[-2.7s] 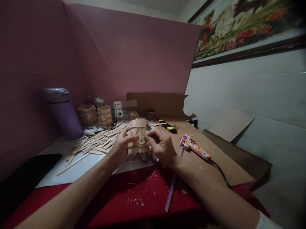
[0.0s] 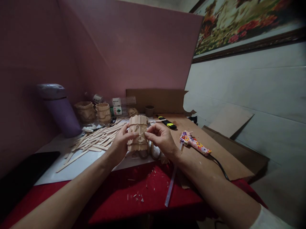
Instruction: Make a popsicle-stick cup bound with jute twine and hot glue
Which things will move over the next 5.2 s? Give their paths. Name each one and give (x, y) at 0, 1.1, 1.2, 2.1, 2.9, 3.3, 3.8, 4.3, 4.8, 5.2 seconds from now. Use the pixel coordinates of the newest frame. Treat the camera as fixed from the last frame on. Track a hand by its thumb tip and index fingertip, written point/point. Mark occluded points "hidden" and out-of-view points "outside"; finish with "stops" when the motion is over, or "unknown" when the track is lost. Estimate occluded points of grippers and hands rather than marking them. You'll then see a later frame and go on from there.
popsicle-stick cup bound with twine: (138, 133) (138, 133) (138, 133) (138, 133) (138, 133) (139, 133) (136, 133) (130, 138) (132, 137) (133, 138)
left hand: (141, 133)/(140, 123) (140, 135)/(139, 123) (140, 134)/(139, 123) (139, 133)/(138, 122) (139, 130)/(140, 121) (139, 130)/(140, 122) (137, 128)/(136, 124) (127, 127)/(126, 126) (130, 129)/(131, 130) (130, 129)/(131, 132)
right hand: (143, 133)/(148, 133) (143, 135)/(148, 134) (144, 134)/(148, 134) (146, 135)/(145, 135) (145, 134)/(144, 137) (146, 135)/(145, 137) (144, 130)/(143, 133) (133, 130)/(133, 132) (135, 128)/(136, 131) (133, 127)/(135, 131)

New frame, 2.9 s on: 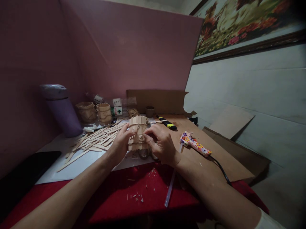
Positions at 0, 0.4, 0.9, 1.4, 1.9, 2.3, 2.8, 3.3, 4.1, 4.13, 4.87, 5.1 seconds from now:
popsicle-stick cup bound with twine: (139, 133) (139, 133) (136, 133) (130, 138) (133, 137) stops
left hand: (139, 130)/(140, 122) (140, 130)/(140, 122) (138, 129)/(136, 125) (128, 128)/(127, 126) (130, 130)/(132, 130) (130, 130)/(131, 132) (128, 129)/(128, 132) (127, 131)/(131, 129) (129, 131)/(131, 133) stops
right hand: (145, 135)/(144, 137) (146, 135)/(145, 137) (144, 130)/(143, 133) (134, 130)/(134, 133) (136, 128)/(136, 131) (134, 127)/(135, 131) stops

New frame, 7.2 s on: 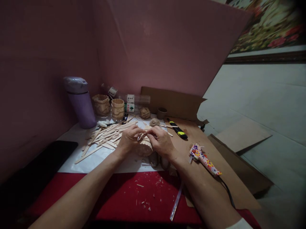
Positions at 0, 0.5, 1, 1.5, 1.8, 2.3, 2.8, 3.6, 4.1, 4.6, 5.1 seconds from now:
popsicle-stick cup bound with twine: (145, 143) (144, 143) (144, 143) (144, 144) (144, 144) (144, 144) (144, 144) (144, 143) (146, 135) stops
left hand: (142, 134)/(145, 134) (142, 134)/(143, 136) (141, 134)/(145, 136) (141, 136)/(145, 137) (141, 135)/(144, 136) (141, 133)/(144, 136) (142, 133)/(145, 135) (143, 131)/(141, 133) (144, 132)/(143, 130) (147, 129)/(144, 127) (150, 131)/(147, 127)

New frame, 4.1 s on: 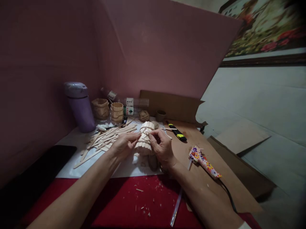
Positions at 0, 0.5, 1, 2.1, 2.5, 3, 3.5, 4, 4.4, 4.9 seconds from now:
popsicle-stick cup bound with twine: (145, 138) (144, 135) (144, 137) (142, 135) stops
left hand: (143, 135)/(142, 133) (146, 132)/(143, 130) (149, 134)/(146, 130) (147, 131)/(140, 125) (147, 132)/(139, 125) (148, 132)/(136, 123) (147, 132)/(138, 125) (146, 131)/(144, 127) (146, 133)/(138, 125) (148, 135)/(137, 123)

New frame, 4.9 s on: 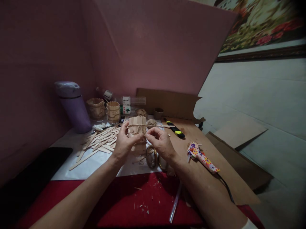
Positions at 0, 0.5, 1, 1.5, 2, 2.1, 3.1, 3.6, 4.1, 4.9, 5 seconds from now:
left hand: (145, 133)/(134, 121) (143, 132)/(134, 123) (146, 136)/(143, 127) (145, 135)/(142, 127) (144, 132)/(136, 123) (143, 133)/(136, 123) (143, 132)/(136, 121) (141, 131)/(135, 121) (144, 134)/(136, 121) (142, 132)/(143, 126) (141, 132)/(143, 126)
right hand: (146, 134)/(147, 138) (144, 136)/(145, 137) (151, 127)/(153, 133) (154, 127)/(153, 131) (151, 134)/(149, 130) (149, 135)/(147, 132) (150, 140)/(142, 136) (149, 142)/(140, 136) (145, 137)/(145, 138) (149, 137)/(146, 139) (148, 137)/(146, 139)

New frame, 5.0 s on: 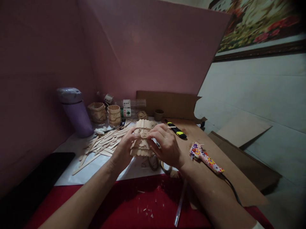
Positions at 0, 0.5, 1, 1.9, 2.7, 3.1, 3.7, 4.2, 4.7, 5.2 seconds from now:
left hand: (141, 134)/(143, 128) (143, 136)/(143, 127) (143, 135)/(138, 124) (144, 137)/(142, 127) (143, 137)/(142, 128) (141, 136)/(141, 127) (140, 133)/(142, 127) (137, 129)/(140, 122) (144, 137)/(138, 124) (144, 137)/(140, 126)
right hand: (149, 139)/(147, 141) (150, 142)/(144, 143) (146, 139)/(148, 142) (149, 144)/(143, 142) (148, 144)/(143, 140) (149, 146)/(141, 142) (150, 145)/(142, 141) (154, 144)/(144, 138) (153, 145)/(145, 140) (152, 146)/(142, 143)

